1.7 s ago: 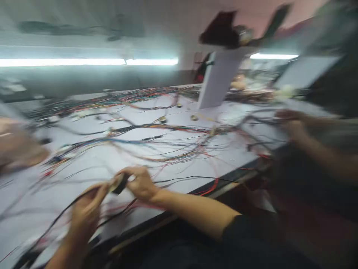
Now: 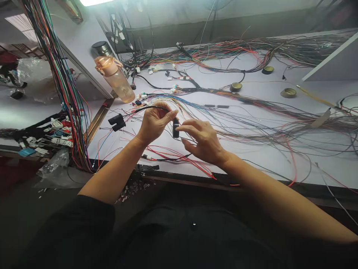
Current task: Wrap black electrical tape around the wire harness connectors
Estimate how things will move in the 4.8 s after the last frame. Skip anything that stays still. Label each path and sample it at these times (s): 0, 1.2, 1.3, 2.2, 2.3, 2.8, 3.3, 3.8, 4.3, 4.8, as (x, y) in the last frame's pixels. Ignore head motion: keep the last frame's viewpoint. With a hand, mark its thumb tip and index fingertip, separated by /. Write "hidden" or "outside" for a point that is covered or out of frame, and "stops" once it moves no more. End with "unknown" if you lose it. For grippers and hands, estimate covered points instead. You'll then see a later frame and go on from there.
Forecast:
black electrical tape roll: (176, 129) (188, 124) (187, 125) (181, 129) (178, 135) (175, 134) (165, 124) (165, 125) (166, 125) (167, 127)
wire bundle with black connectors: (162, 109) (167, 120) (167, 120) (169, 124) (170, 124) (167, 121) (162, 115) (160, 115) (163, 115) (164, 117)
left hand: (180, 113)/(172, 113) (178, 122)/(177, 125) (178, 122)/(177, 125) (177, 128)/(177, 129) (178, 129)/(178, 132) (173, 126)/(176, 125) (161, 107)/(161, 109) (163, 108)/(161, 113) (166, 109)/(163, 115) (167, 110)/(165, 116)
right hand: (185, 137)/(177, 129) (185, 123)/(182, 122) (185, 123)/(183, 121) (184, 131)/(180, 122) (180, 130)/(177, 128) (182, 133)/(175, 128) (200, 135)/(198, 133) (201, 134)/(200, 135) (204, 134)/(205, 131) (201, 132)/(200, 131)

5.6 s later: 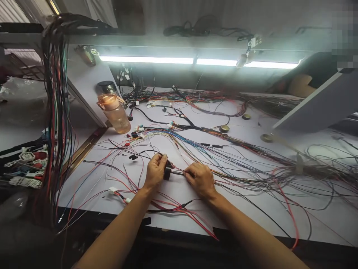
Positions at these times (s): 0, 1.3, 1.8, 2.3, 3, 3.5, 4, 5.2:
right hand: (186, 172)/(186, 173) (189, 174)/(189, 173) (187, 172)/(189, 171) (191, 150)/(191, 148) (183, 116)/(184, 116) (185, 115)/(188, 113) (187, 117)/(190, 114) (189, 116)/(188, 110)

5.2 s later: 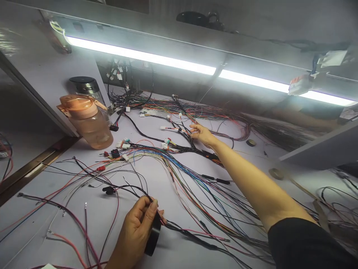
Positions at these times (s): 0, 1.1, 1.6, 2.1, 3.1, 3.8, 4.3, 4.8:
black electrical tape roll: (153, 235) (153, 237) (154, 248) (156, 259) outside outside (181, 268) outside
wire bundle with black connectors: (153, 203) (152, 206) (150, 219) (151, 225) (149, 231) (148, 255) (150, 261) (151, 261)
left hand: (158, 202)/(157, 212) (158, 203)/(158, 213) (161, 211)/(158, 215) (162, 225)/(158, 221) (164, 245)/(152, 237) (158, 251)/(151, 246) (162, 267)/(156, 247) (170, 268)/(169, 258)
right hand: (190, 136)/(190, 128) (200, 133)/(198, 126) unknown

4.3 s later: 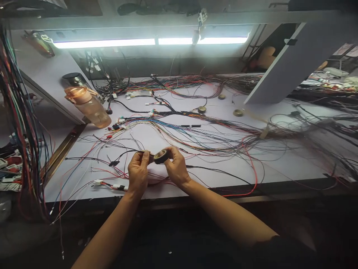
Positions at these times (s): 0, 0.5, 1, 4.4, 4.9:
black electrical tape roll: (162, 156) (161, 157) (164, 150) hidden (172, 148)
wire bundle with black connectors: (145, 155) (146, 155) (146, 151) hidden (151, 147)
left hand: (149, 152)/(149, 154) (155, 154)/(157, 156) (157, 154)/(156, 153) unknown

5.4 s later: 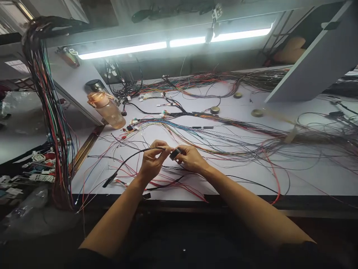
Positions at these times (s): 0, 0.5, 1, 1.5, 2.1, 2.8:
black electrical tape roll: (175, 154) (164, 157) (173, 163) (178, 158) (179, 150) (176, 154)
wire bundle with black connectors: (160, 149) (158, 141) (160, 146) (165, 149) (162, 152) (169, 140)
left hand: (171, 150)/(174, 149) (166, 142)/(168, 143) (166, 146)/(167, 146) (172, 147)/(174, 149) (172, 151)/(175, 153) (179, 140)/(181, 143)
right hand: (174, 155)/(172, 157) (181, 151)/(175, 146) (170, 156)/(168, 156) (177, 150)/(176, 150) (179, 148)/(178, 146) (187, 149)/(181, 146)

